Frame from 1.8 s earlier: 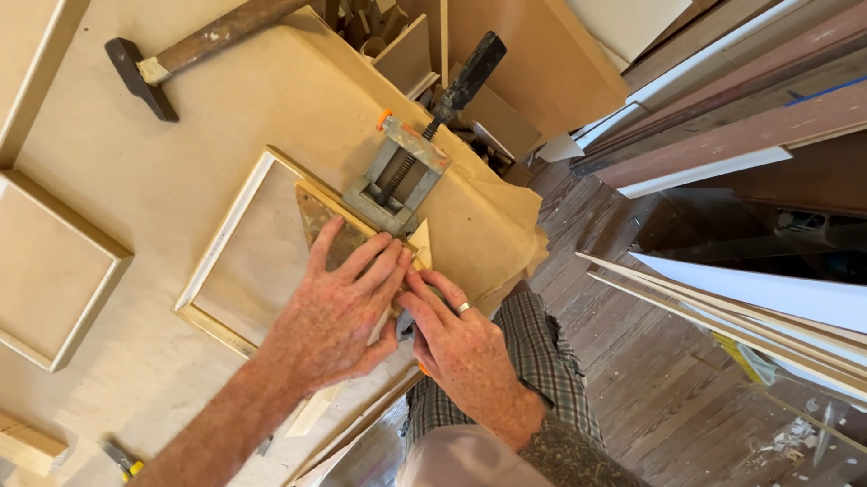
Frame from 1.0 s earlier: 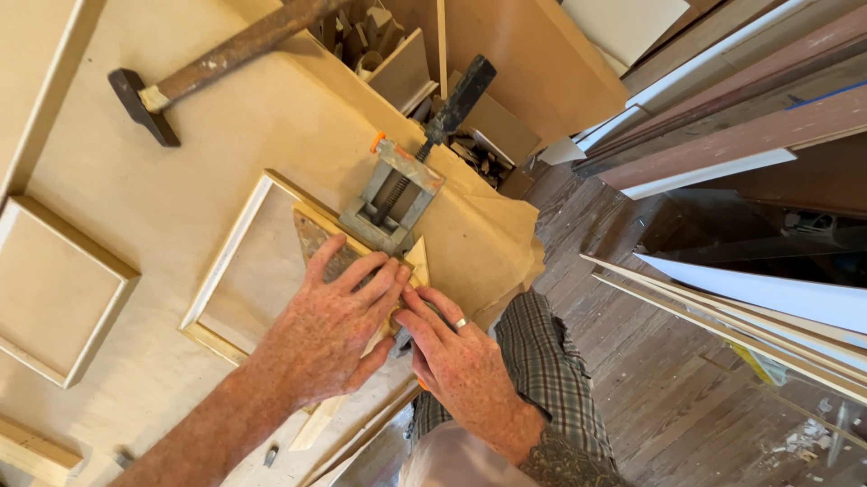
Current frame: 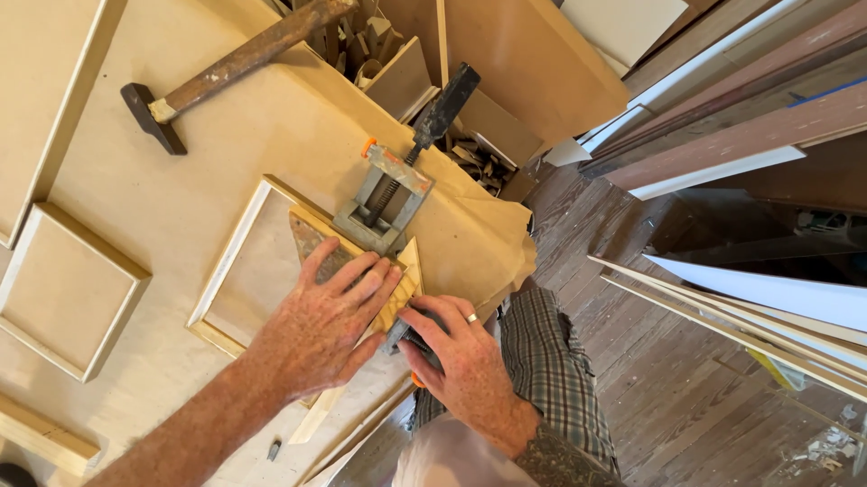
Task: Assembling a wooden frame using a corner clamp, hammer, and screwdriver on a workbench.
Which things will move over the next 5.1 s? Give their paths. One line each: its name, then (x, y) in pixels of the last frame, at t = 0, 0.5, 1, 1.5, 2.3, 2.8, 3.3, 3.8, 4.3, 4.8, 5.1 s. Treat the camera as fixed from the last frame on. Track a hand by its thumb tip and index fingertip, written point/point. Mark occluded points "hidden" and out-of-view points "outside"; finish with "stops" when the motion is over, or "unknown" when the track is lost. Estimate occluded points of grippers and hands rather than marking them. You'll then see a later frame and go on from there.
black clamp screw handle: hidden hidden (507, 400) (507, 400) (509, 398) (509, 398) (509, 398) (509, 396) (510, 394) (491, 384) (496, 376)
left hand: (388, 339)/(398, 271) (389, 338)/(398, 274) (388, 337)/(397, 270) (388, 335)/(396, 271) (394, 330)/(400, 267) (392, 334)/(400, 269) (394, 331)/(401, 271) (393, 333)/(397, 270) (396, 328)/(399, 264) stops
right hand: (401, 340)/(403, 310) (399, 340)/(399, 308) (504, 417)/(510, 384) (515, 378)/(487, 407) (361, 460)/(364, 419) (326, 408)/(339, 380) (330, 405)/(341, 380) (511, 421)/(518, 386) (519, 407)/(514, 391) (470, 397)/(495, 412) (493, 408)/(500, 401)

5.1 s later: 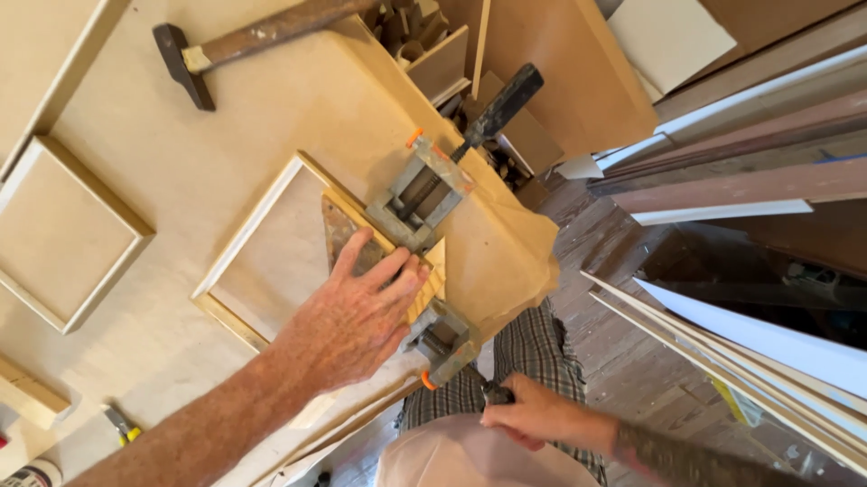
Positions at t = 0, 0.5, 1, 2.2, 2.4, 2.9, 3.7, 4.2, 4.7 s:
black clamp screw handle: (497, 395) (489, 399) (504, 424) stops
left hand: (415, 336)/(410, 282) (411, 339)/(413, 285) (399, 349)/(422, 289) (394, 345)/(410, 275) (426, 414)/(393, 305) outside outside outside outside
right hand: (488, 425)/(494, 418) (460, 411)/(498, 430) (476, 339)/(483, 271) (470, 264)/(471, 225) (513, 383)/(497, 306) outside outside outside outside

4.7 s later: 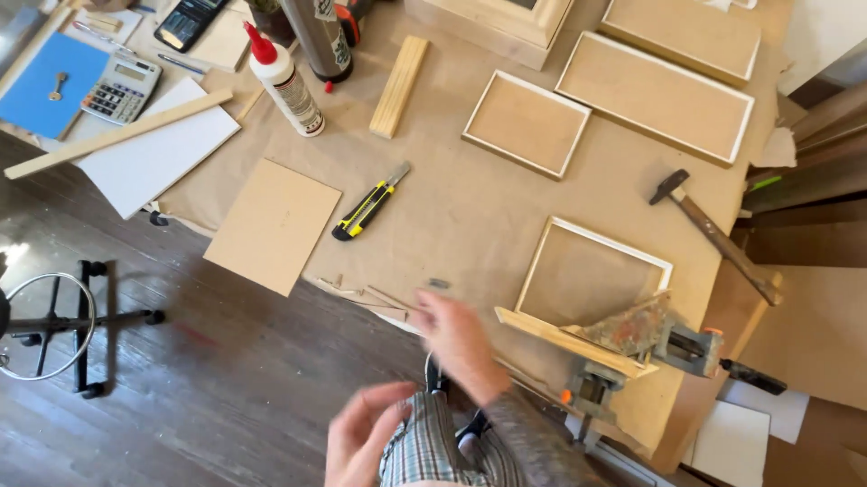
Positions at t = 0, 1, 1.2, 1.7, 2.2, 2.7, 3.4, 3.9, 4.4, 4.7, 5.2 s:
small gray strip of V-nails: (439, 283) (459, 315) (457, 318) (463, 322) (471, 326) (448, 293) (424, 261) stops
tiny metal V-nail: hidden hidden hidden hidden hidden (529, 318) (721, 442) outside outside outside hidden
left hand: (406, 406)/(413, 391) (451, 313)/(462, 305) (449, 319)/(459, 312) (457, 319)/(463, 318) (463, 325)/(469, 322) (432, 268)/(430, 262) (730, 460)/(734, 465) outside outside outside (652, 393)/(651, 390)
right hand: (414, 314)/(414, 294) (456, 309)/(452, 294) (454, 312)/(446, 294) (457, 317)/(455, 300) (461, 321)/(473, 315) (536, 324)/(533, 314) (723, 451)/(718, 441) outside outside outside (682, 376)/(674, 368)

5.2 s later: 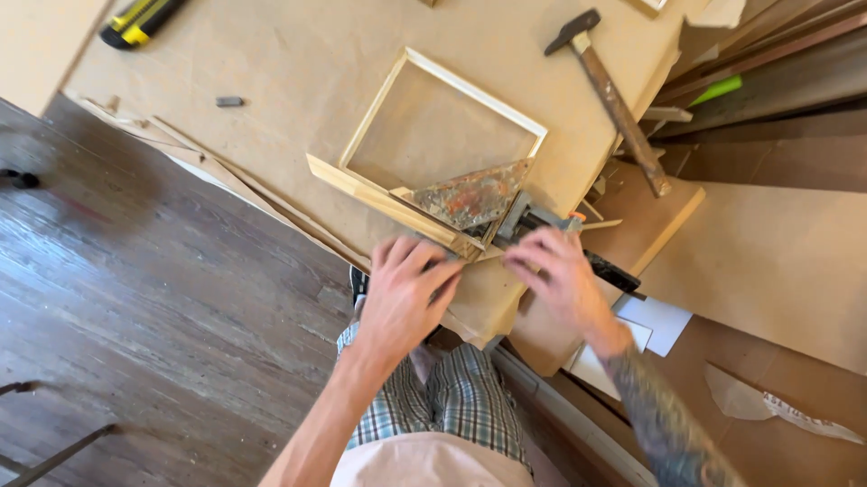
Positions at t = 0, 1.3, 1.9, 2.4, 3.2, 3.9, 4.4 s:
wooden-handled hammer: (607, 95) (606, 85) (572, 288) (520, 300) (527, 301) (629, 322) (587, 317)
left hand: (459, 276)/(459, 272) (482, 235)/(473, 243) (478, 241)/(472, 248) (476, 245)/(473, 245) (474, 244)/(471, 248) (473, 269)/(484, 188) (465, 258)/(480, 174)
right hand: (510, 263)/(504, 254) (612, 136)/(641, 99) (589, 370)/(596, 323) (539, 379)/(547, 333) (542, 382)/(551, 337) (609, 441)/(632, 378) (564, 418)/(555, 408)

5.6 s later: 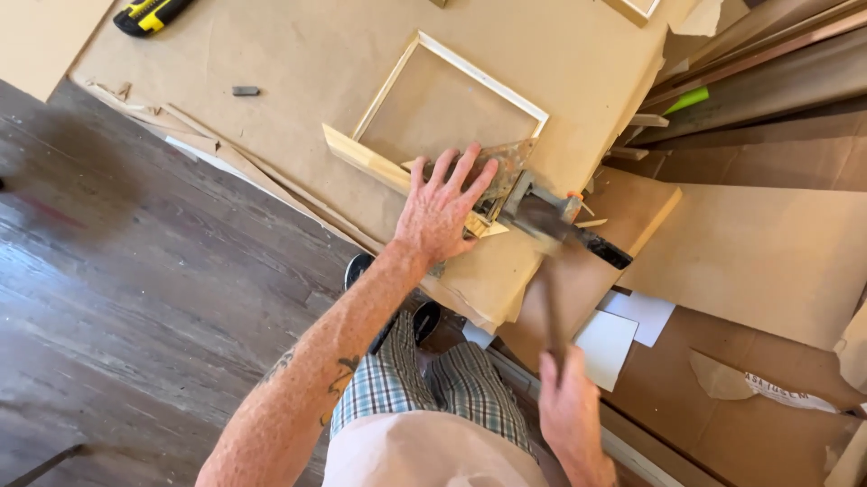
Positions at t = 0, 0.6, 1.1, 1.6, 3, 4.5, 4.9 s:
wooden-handled hammer: (553, 284) (611, 285) (534, 273) (637, 139) (609, 99) stops
black clamp screw handle: (383, 333) (383, 333) (383, 333) hidden (397, 355) (391, 348) (390, 353)
left hand: (475, 247)/(493, 163) (475, 246)/(493, 163) (475, 249)/(494, 163) (482, 259)/(499, 216) (420, 352)/(406, 367) (392, 354)/(387, 349) (384, 344)/(397, 373)
right hand: (545, 358)/(549, 350) (580, 361)/(573, 355) (554, 345)/(556, 347) (651, 196)/(662, 184) (584, 256)/(604, 260) (630, 254)/(612, 250) (617, 273)/(628, 267)

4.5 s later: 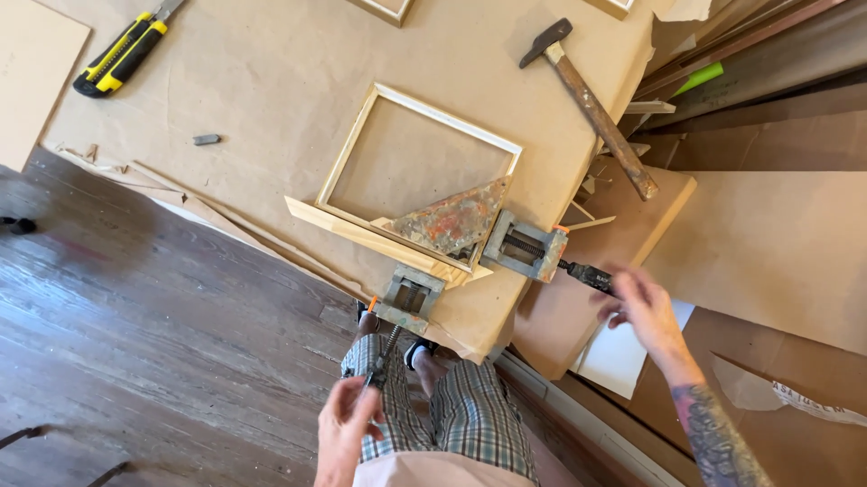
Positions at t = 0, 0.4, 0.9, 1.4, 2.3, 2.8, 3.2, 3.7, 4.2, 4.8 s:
open rectangular wooden frame: (419, 176) (419, 176) (419, 176) (419, 176) (419, 169) (349, 264) outside outside hidden outside
paint-stained triangular block: (455, 222) (455, 222) (455, 222) (457, 193) (275, 102) stops
left hand: (374, 392)/(372, 383) (366, 381)/(380, 412) (425, 273)/(422, 211) (455, 239)/(435, 163) (418, 241)/(404, 216) (344, 184)/(367, 51) (355, 452)/(387, 315) outside/(398, 420) outside outside
right hand: (618, 273)/(604, 266) (606, 295)/(617, 288) (633, 295)/(643, 271) (640, 285)/(641, 271) (510, 149)/(512, 140) (612, 147)/(546, 187) (498, 427)/(516, 307) (659, 374)/(543, 397) unknown

